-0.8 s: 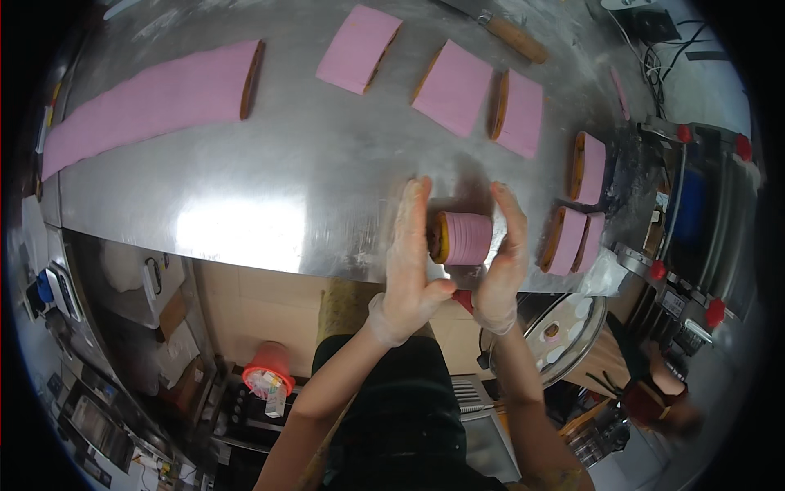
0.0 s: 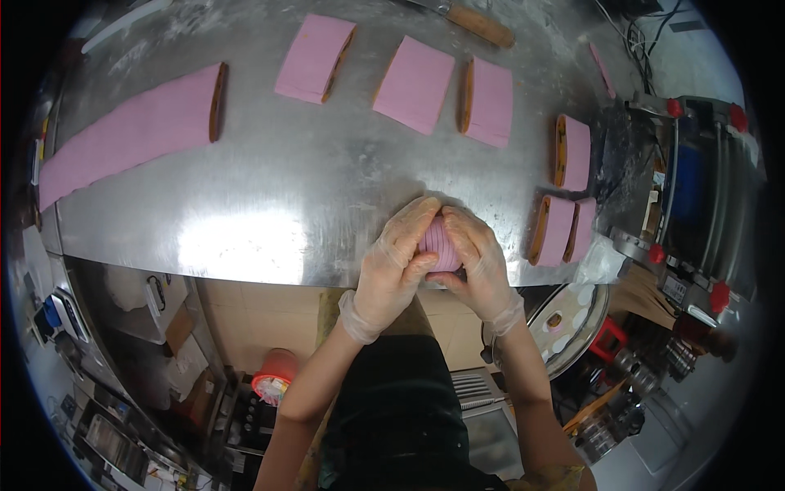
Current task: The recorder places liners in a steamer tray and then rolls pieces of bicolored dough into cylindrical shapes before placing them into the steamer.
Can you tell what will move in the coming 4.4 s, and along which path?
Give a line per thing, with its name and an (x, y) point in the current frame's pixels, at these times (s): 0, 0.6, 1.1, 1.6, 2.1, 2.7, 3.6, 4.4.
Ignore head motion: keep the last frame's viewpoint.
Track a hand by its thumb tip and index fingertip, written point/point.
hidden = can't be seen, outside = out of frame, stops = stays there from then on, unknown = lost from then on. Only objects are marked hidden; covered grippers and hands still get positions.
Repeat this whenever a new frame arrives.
pink and yellow dough roll: (439, 244) (430, 195) (438, 233) (437, 233) (420, 232) (417, 230) (577, 284) (578, 279)
left hand: (445, 265)/(431, 204) (347, 266)/(341, 203) (425, 242)/(421, 178) (428, 281)/(434, 201) (436, 292)/(401, 174) (341, 234)/(330, 171) (314, 175)/(296, 137) (330, 182)/(316, 148)
right hand: (427, 288)/(450, 218) (394, 237)/(430, 168) (508, 239)/(471, 192) (441, 277)/(453, 206) (398, 295)/(431, 192) (410, 251)/(407, 191) (572, 283)/(588, 280) (553, 302)/(578, 303)

